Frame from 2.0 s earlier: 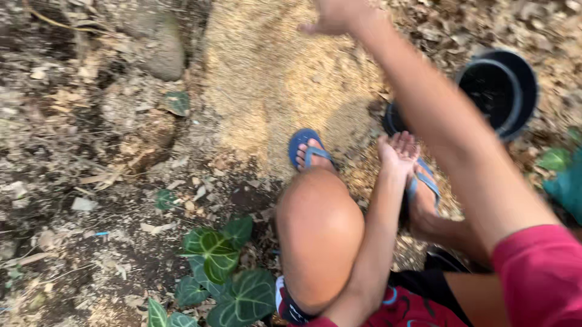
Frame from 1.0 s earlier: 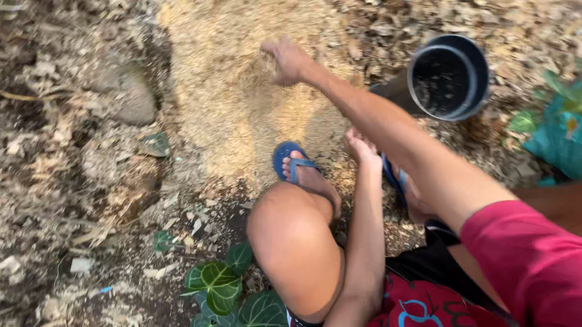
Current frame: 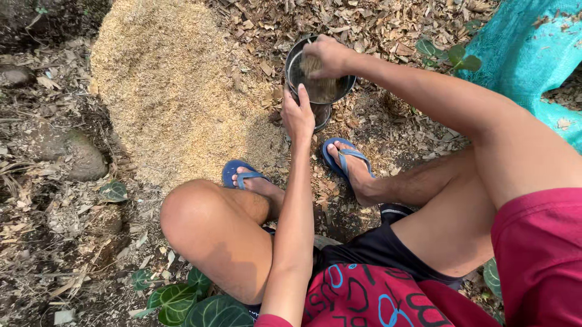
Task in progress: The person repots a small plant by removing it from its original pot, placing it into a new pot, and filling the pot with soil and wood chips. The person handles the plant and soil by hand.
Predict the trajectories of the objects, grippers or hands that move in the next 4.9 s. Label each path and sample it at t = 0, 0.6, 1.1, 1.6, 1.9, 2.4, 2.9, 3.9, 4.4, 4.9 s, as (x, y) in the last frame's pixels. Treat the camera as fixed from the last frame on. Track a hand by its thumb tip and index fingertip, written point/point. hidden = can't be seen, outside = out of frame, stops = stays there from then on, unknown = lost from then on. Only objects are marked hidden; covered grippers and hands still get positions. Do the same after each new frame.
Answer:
black plastic pot: (320, 73) (324, 69) (324, 77) (331, 80) (333, 78) (337, 80) (341, 79) (400, 72) stops
small plant with veined heart-shaped leaves: (432, 68) (432, 68) (432, 68) (432, 68) (432, 68) (432, 68) (420, 85) (459, 65) (477, 51) (458, 53)
handful of rice husks: (314, 71) (329, 94) stops
left hand: (300, 84)/(293, 83) (304, 84)/(292, 80) (294, 95)/(282, 92) (292, 98)/(280, 98) (291, 99)/(281, 99) (292, 98)/(279, 100) (294, 98)/(280, 100) (400, 118)/(387, 94) (438, 91)/(406, 41) (432, 82)/(401, 41)
right hand: (312, 79)/(306, 57) (322, 57)/(315, 50) (374, 97)/(375, 98) (383, 128)/(421, 99) (380, 135)/(417, 116) (401, 116)/(428, 89) (392, 106)/(407, 101) (444, 66)/(465, 35) (491, 21)/(465, 15) (449, 74)/(441, 65)

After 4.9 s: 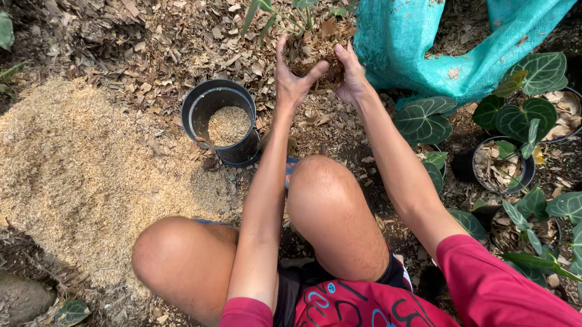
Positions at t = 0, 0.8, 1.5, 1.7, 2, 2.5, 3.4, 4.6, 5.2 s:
small plant with veined heart-shaped leaves: (314, 41) (337, 52) (288, 38) (283, 35) (215, 50) (160, 73) (146, 81) (158, 82) (168, 81)
handful of dry leaves and wood chips: hidden hidden hidden hidden hidden hidden (275, 42) (254, 48) (274, 19)
left hand: (321, 66)/(283, 34) (317, 56)/(279, 31) (290, 47)/(259, 23) (274, 40)/(250, 19) (214, 54)/(186, 30) (170, 91)/(130, 72) (166, 100)/(131, 95) (168, 90)/(138, 82) (182, 90)/(152, 71)
right hand: (336, 50)/(337, 37) (371, 46)/(341, 42) (315, 18)/(321, 20) (317, 6)/(325, 22) (325, 24)/(324, 29) (274, 161)/(262, 133) (252, 80)/(264, 56) (252, 38)/(259, 22) (268, 17)/outside

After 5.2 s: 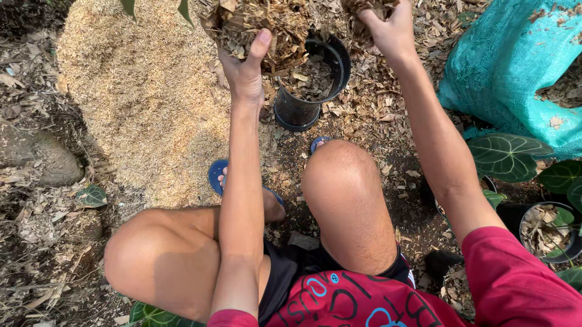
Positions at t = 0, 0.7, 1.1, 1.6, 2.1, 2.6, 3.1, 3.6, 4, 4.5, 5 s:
small plant with veined heart-shaped leaves: (259, 29) (322, 41) (315, 50) (304, 56) (307, 53) (294, 53) (297, 58) (301, 55) (301, 55) (301, 55) (290, 51)
left hand: (269, 42)/(240, 16) (338, 79)/(298, 28) (314, 87)/(292, 47) (316, 72)/(295, 43) (322, 75)/(286, 39) (308, 68)/(283, 49) (312, 73)/(291, 69) (298, 82)/(277, 68) (313, 84)/(279, 50) (330, 63)/(265, 36) (318, 58)/(282, 47)
right hand: (364, 13)/outside (334, 57)/(347, 10) (315, 70)/(316, 36) (315, 67)/(307, 36) (322, 47)/(310, 37) (322, 53)/(329, 46) (295, 120)/(315, 115) (338, 67)/(334, 62) (366, 49)/(357, 43) (342, 52)/(352, 27) (338, 62)/(344, 54)

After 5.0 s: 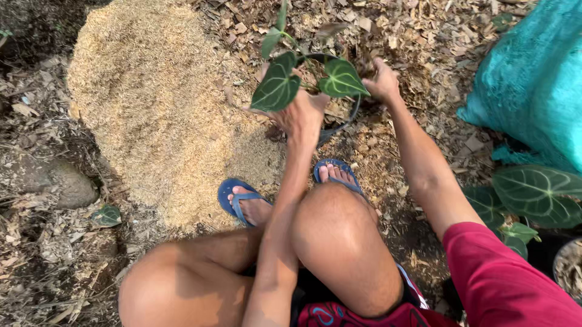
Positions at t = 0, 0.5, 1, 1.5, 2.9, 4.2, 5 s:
small plant with veined heart-shaped leaves: (305, 74) (290, 62) (301, 70) (302, 74) (302, 74) (326, 83) (326, 83)
handful of dry leaves and wood chips: (368, 65) (386, 74) (339, 94) hidden hidden hidden hidden
left hand: (334, 82)/(296, 70) (321, 74)/(299, 77) (315, 80)/(299, 70) (314, 120)/(276, 93) (298, 114)/(277, 96) (316, 139)/(309, 119) (330, 121)/(314, 113)
right hand: (358, 76)/(366, 67) (394, 47)/(384, 56) (340, 87)/(348, 73) (339, 118)/(340, 109) (325, 124)/(332, 120) (350, 115)/(342, 94) (385, 103)/(383, 101)

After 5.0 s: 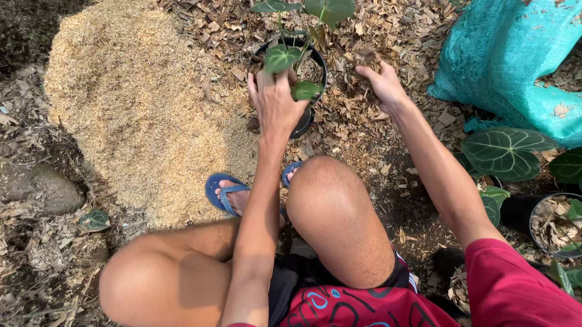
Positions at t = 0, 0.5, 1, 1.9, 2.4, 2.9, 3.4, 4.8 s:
black plastic pot: (293, 73) (292, 71) (288, 70) (289, 73) (292, 74) (290, 79) (310, 88) (305, 71)
small plant with veined heart-shaped leaves: (298, 47) (297, 50) (282, 50) (282, 55) (293, 52) (292, 57) (324, 70) (325, 53)
handful of dry leaves and wood chips: (366, 62) (321, 52) hidden hidden hidden hidden hidden hidden
left hand: (307, 87)/(290, 80) (299, 75)/(287, 75) (302, 70)/(276, 61) (295, 72)/(279, 67) (306, 101)/(257, 66) (273, 106)/(254, 97) (273, 90)/(263, 75) (257, 92)/(255, 86)
right hand: (360, 67)/(358, 67) (314, 63)/(323, 40) (323, 97)/(314, 66) (321, 70)/(320, 64) (337, 59)/(329, 47) (351, 76)/(352, 68) (325, 65)/(330, 58) (354, 71)/(349, 68)

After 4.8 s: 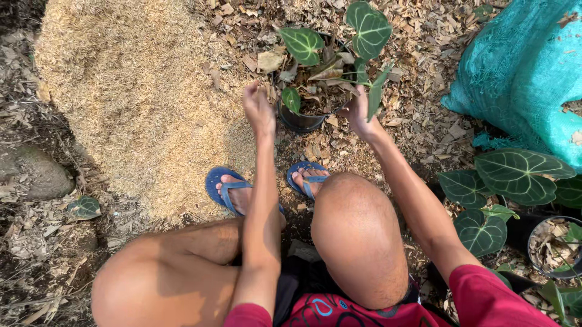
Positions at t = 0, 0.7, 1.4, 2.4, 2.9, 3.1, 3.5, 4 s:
black plastic pot: (314, 80) (308, 79) (302, 74) (312, 90) (322, 70) (326, 65) (326, 71) (328, 76)
small plant with veined heart-shaped leaves: (332, 56) (323, 59) (309, 52) (309, 52) (323, 49) (326, 45) (331, 43) (329, 49)
left hand: (256, 91)/(254, 84) (335, 106)/(338, 99) (311, 92)/(310, 93) (307, 66)/(304, 66) (345, 116)/(338, 106) (347, 123)/(335, 101) (299, 119)/(298, 117) (296, 64)/(307, 63)
right hand: (362, 81)/(355, 74) (329, 112)/(333, 87) (372, 103)/(373, 99) (339, 90)/(339, 84) (359, 79)/(358, 74) (370, 60)/(373, 55) (373, 50)/(371, 33) (359, 63)/(351, 59)

